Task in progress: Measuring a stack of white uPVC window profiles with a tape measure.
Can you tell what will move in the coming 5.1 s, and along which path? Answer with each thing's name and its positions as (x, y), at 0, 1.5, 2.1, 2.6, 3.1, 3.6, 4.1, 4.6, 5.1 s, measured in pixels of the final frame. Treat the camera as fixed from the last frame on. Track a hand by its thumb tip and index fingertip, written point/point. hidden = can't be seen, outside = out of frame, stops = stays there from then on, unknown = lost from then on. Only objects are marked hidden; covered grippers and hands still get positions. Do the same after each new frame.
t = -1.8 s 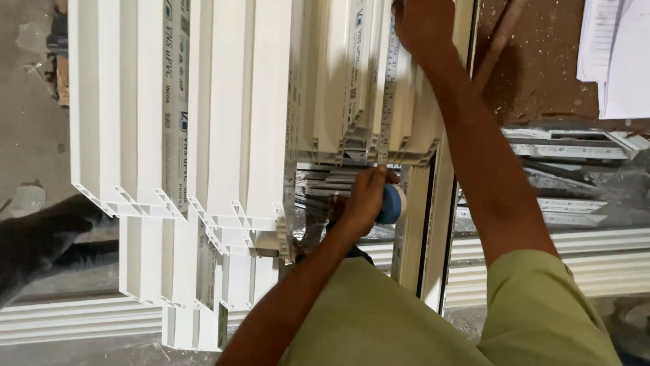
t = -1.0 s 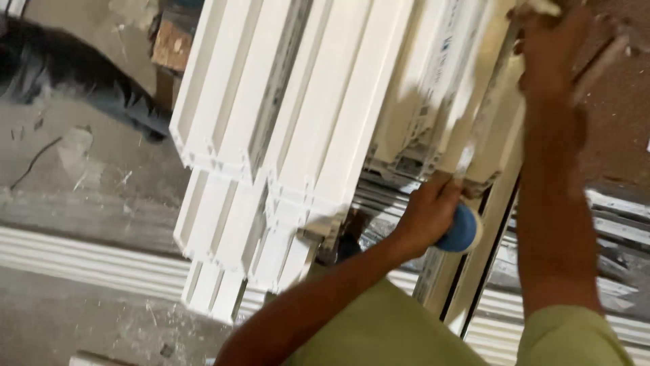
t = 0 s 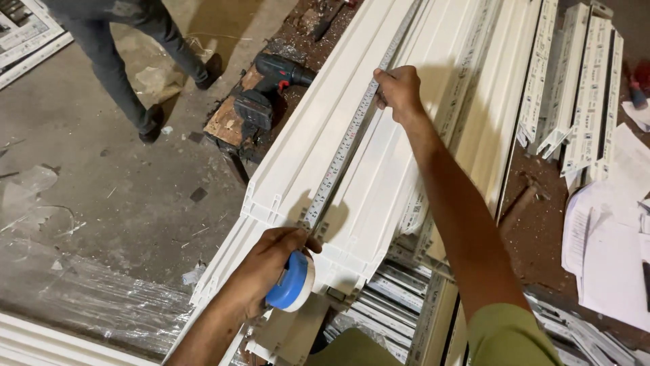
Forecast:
blue and white tape measure: (291, 282) (302, 252) (287, 276) (288, 274) stops
left hand: (301, 230)/(316, 247) (296, 220)/(309, 230) (275, 239)/(277, 255) (275, 239)/(273, 256) (274, 235)/(272, 257) (273, 234)/(271, 256) (274, 234)/(273, 256) (273, 234)/(272, 255) (280, 233)/(286, 249)
right hand: (378, 67)/(375, 83) (368, 71)/(370, 84) (358, 88)/(357, 86) (363, 92)/(357, 89) (371, 92)/(361, 90) (368, 93)/(361, 89) (369, 92)/(360, 87) (370, 90)/(364, 84) (364, 75)/(375, 69)

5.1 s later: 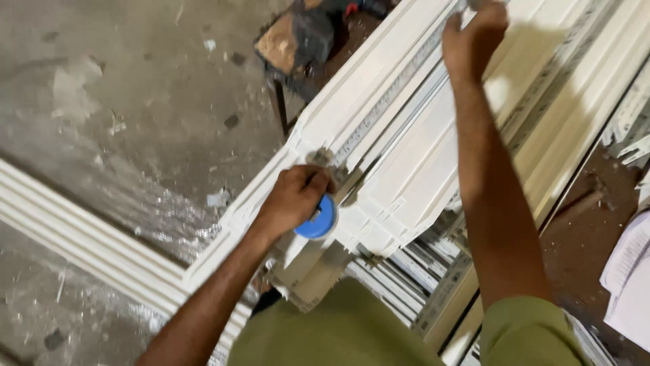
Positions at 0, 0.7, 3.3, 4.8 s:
blue and white tape measure: (317, 217) (335, 250) (366, 253) (423, 289)
short white uPVC profile: (564, 132) (564, 132) (564, 132) (543, 165)
left hand: (326, 177)/(327, 195) (358, 205)/(363, 225) (385, 205)/(385, 227) (436, 241)/(436, 260)
right hand: (458, 20)/(474, 13) (491, 40)/(507, 27) (517, 53)/(519, 47) (486, 139)/(486, 143)

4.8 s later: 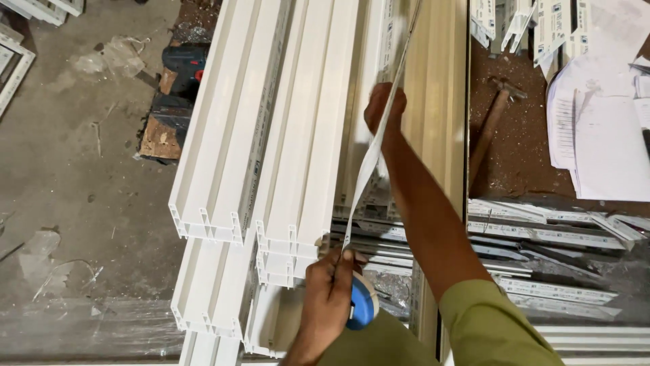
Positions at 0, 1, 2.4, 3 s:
blue and white tape measure: (361, 302) (358, 340) (370, 324) (375, 333)
short white uPVC profile: (432, 102) (422, 77) (505, 79) (499, 113)
left hand: (348, 251)/(363, 264) (353, 283)/(365, 303) (363, 286)/(374, 303) (372, 285)/(381, 300)
right hand: (380, 103)/(381, 107) (383, 99)/(408, 95) (492, 130)/(528, 115) (474, 160)/(500, 162)

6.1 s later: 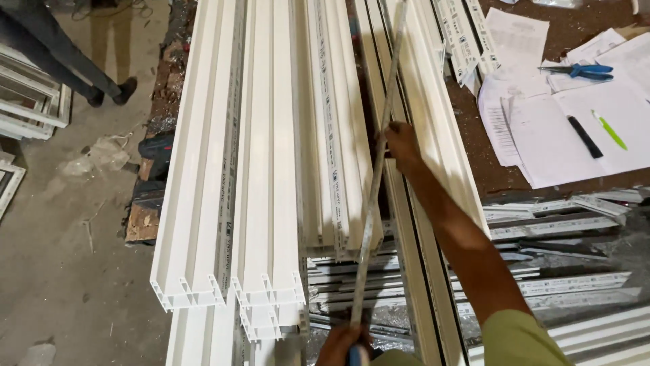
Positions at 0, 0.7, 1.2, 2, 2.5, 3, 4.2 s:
blue and white tape measure: (356, 356) (385, 274) (398, 309) (385, 329) (383, 332) (391, 331) outside
short white uPVC profile: (439, 117) (439, 117) (439, 117) (439, 117) (439, 117) (439, 117) (476, 177)
right hand: (384, 131)/(385, 128) (358, 155)/(354, 159) (351, 115)/(349, 120) (356, 151)/(359, 151) (347, 177)/(349, 161) (357, 172)/(365, 149) (489, 198)/(492, 207)

